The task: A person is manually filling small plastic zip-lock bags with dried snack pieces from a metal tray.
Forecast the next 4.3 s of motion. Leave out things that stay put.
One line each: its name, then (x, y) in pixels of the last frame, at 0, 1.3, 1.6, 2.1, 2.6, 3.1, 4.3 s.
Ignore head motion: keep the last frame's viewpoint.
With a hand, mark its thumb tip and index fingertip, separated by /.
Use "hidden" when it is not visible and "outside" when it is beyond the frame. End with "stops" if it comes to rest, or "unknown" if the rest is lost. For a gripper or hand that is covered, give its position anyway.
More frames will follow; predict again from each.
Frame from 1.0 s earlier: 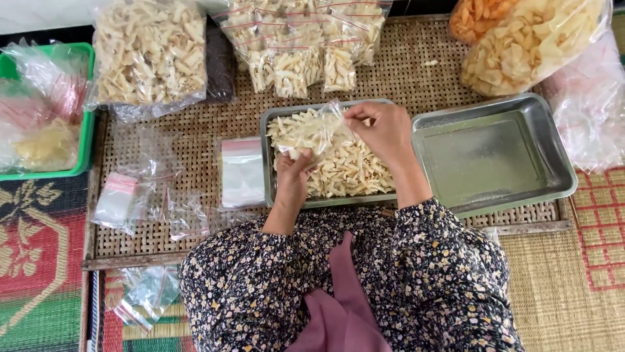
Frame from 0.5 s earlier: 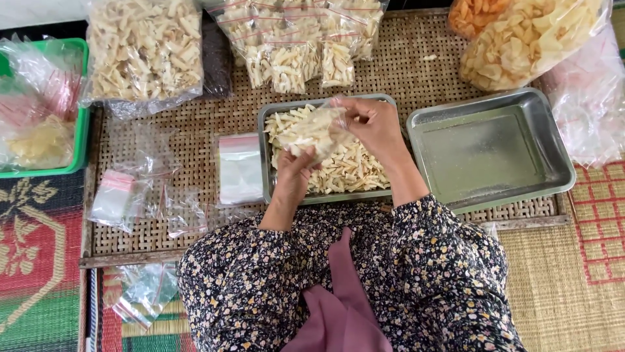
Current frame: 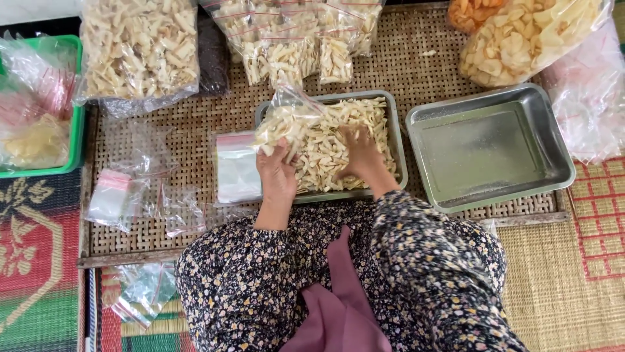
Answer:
small clear zip-lock bag of snack pieces: (286, 120) (288, 120) (289, 121) (292, 122) (299, 121) (316, 132) (291, 122)
left hand: (283, 139)/(273, 143) (287, 138)/(275, 138) (287, 139)/(275, 138) (288, 138)/(277, 137) (301, 139)/(292, 141) (318, 148)/(309, 142) (288, 139)/(277, 136)
right hand: (335, 178)/(345, 131) (361, 129)/(357, 116) (357, 146)/(364, 138) (355, 137)/(355, 135) (360, 106)/(364, 104) (339, 122)/(342, 123) (356, 136)/(353, 128)

